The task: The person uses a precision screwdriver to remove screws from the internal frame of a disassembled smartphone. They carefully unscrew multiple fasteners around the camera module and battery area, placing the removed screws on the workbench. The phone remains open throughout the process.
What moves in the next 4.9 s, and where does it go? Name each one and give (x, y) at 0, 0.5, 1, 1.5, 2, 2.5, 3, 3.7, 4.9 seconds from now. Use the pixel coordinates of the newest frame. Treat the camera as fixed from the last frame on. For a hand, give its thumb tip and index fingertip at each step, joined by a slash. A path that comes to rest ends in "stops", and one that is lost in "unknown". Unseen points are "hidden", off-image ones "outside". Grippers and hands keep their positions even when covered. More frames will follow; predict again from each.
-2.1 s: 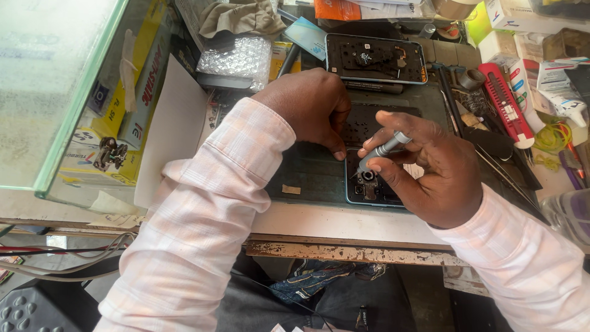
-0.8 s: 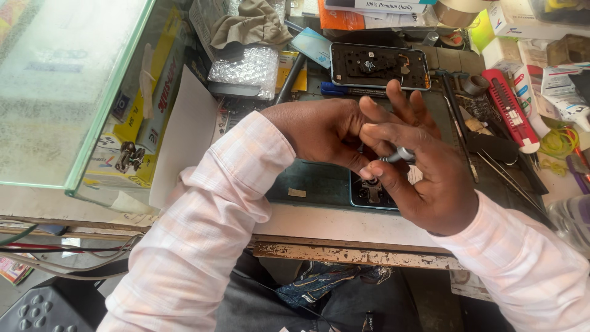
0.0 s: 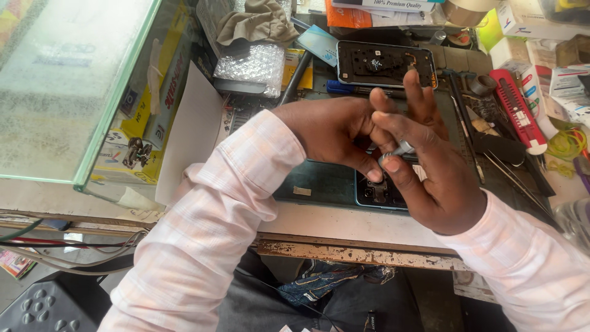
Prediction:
grey precision screwdriver: (391, 155) (392, 156) (396, 155) (396, 154) (395, 154) (395, 156) (395, 158) (392, 158) (424, 123)
left hand: (380, 189)/(392, 170) (381, 184)/(395, 162) (381, 191)/(396, 159) (381, 201)/(379, 170) (385, 201)/(395, 170) (381, 185)/(393, 166) (379, 178)/(393, 166) (364, 145)/(373, 123) (369, 152)/(371, 143)
right hand: (388, 161)/(381, 121) (380, 167)/(378, 125) (381, 164)/(379, 125) (386, 159)/(385, 111) (384, 161)/(387, 110) (403, 154)/(390, 114) (401, 155)/(388, 117) (374, 170)/(386, 117) (416, 135)/(460, 67)

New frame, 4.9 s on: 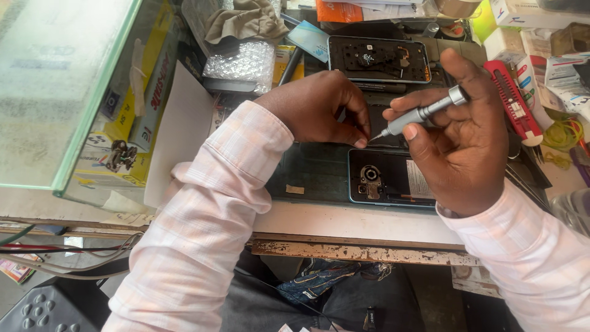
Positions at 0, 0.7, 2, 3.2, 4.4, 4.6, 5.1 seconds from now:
grey precision screwdriver: (417, 115) (390, 133) (376, 141) (378, 134) (387, 125) (386, 127) (382, 128)
left hand: (363, 146)/(365, 137) (347, 127)/(346, 118) (352, 157)/(372, 142) (369, 170)/(364, 131) (371, 169)/(353, 132) (372, 159)/(381, 142) (379, 171)/(388, 139)
right hand: (409, 127)/(452, 56) (378, 150)/(394, 89) (363, 157)/(372, 115) (362, 149)/(367, 105) (361, 141)/(371, 89) (367, 133)/(370, 87) (368, 135)/(369, 93)

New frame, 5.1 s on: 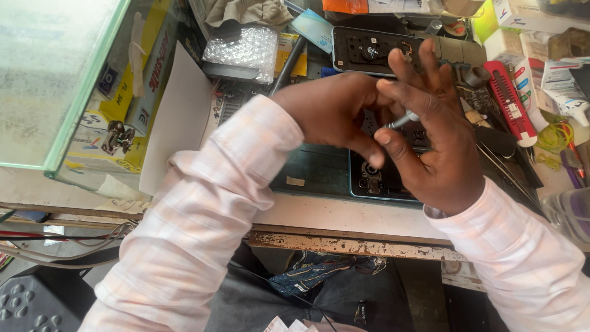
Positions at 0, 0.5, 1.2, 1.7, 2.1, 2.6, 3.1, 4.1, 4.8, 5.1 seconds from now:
grey precision screwdriver: (393, 124) (394, 124) (395, 127) (393, 133) (390, 128) (390, 128) (412, 118) (434, 98) (392, 118) (391, 119)
left hand: (386, 168)/(397, 136) (380, 171)/(396, 129) (379, 149)/(383, 128) (392, 139)/(348, 117) (385, 28)/(333, 66) (352, 59)/(322, 68) (355, 87)/(352, 78) (365, 107)/(365, 105) (342, 145)/(332, 125) (345, 144)/(335, 123)
right hand: (378, 131)/(383, 87) (378, 133)/(382, 88) (378, 148)/(386, 88) (377, 156)/(386, 83) (381, 142)/(395, 86) (389, 147)/(396, 87) (397, 133)/(441, 62) (419, 109)/(478, 47) (379, 132)/(398, 73) (376, 131)/(395, 76)

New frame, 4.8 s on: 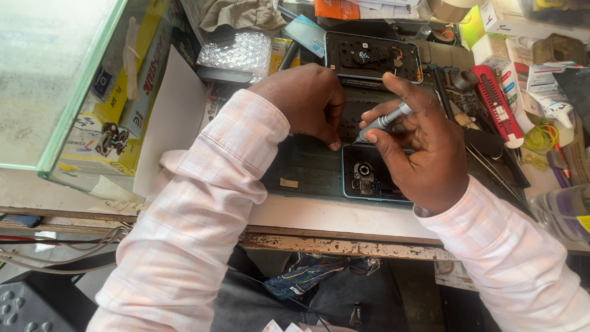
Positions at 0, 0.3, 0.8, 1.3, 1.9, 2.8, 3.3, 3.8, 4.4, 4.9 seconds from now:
left hand: (335, 149)/(325, 129) (338, 148)/(327, 127) (338, 148)/(327, 127) (337, 148)/(330, 128) (338, 148)/(330, 129) (364, 134)/(377, 131) (369, 151)/(360, 125) (373, 143)/(353, 114) (363, 144)/(355, 118) (362, 154)/(355, 119)
right hand: (370, 136)/(387, 78) (367, 135)/(384, 81) (365, 141)/(372, 90) (375, 142)/(374, 89) (363, 129)/(367, 86) (365, 132)/(379, 86) (356, 135)/(370, 83) (362, 132)/(375, 77) (363, 124)/(364, 84) (375, 152)/(365, 79)

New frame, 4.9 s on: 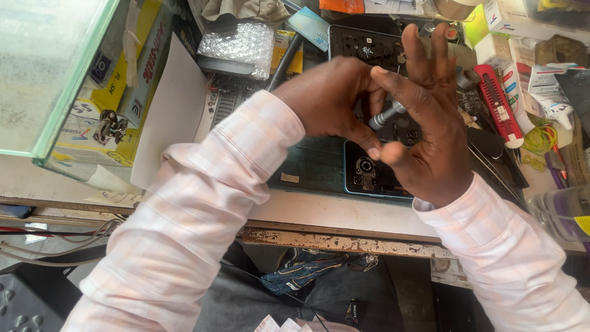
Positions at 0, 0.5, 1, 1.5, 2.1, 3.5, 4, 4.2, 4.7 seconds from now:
grey precision screwdriver: (383, 116) (385, 116) (386, 116) (387, 114) (376, 127) (382, 111) (407, 98) (410, 97) (429, 92)
left hand: (368, 151)/(361, 116) (377, 149)/(363, 113) (380, 151)/(366, 114) (380, 150)/(369, 107) (386, 144)/(385, 129) (363, 60)/(336, 62) (365, 124)/(362, 105) (361, 121)/(358, 109) (351, 117)/(346, 103)
right hand: (387, 150)/(378, 74) (412, 129)/(382, 71) (406, 132)/(381, 70) (394, 126)/(387, 75) (384, 122)/(384, 69) (369, 136)/(380, 104) (384, 115)/(410, 91) (386, 113)/(415, 86) (401, 113)/(476, 45)

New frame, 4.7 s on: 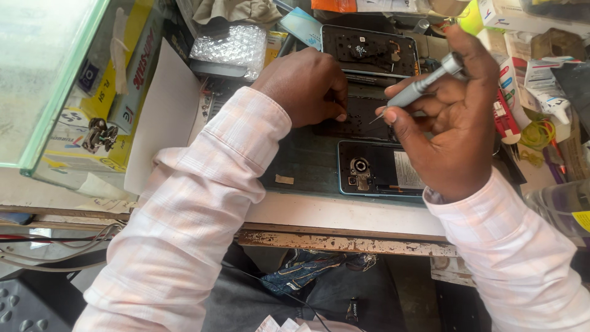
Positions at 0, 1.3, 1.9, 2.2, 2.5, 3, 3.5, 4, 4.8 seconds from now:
grey precision screwdriver: (414, 89) (459, 102) (444, 114) (443, 111) (443, 111) (443, 111) (443, 111) (443, 111) (458, 83)
left hand: (342, 117)/(337, 104) (332, 61)/(328, 60) (331, 63)/(327, 60) (329, 64)/(325, 62) (329, 64)/(325, 63) (327, 74)/(324, 69) (328, 81)/(324, 74) (335, 95)/(332, 87) (338, 117)/(328, 104)
right hand: (390, 111)/(458, 41) (446, 105)/(459, 80) (428, 119)/(446, 94) (435, 192)/(436, 138) (434, 199)/(438, 142) (434, 191)/(442, 150) (434, 191)/(448, 154) (430, 187)/(431, 148) (445, 93)/(457, 91)

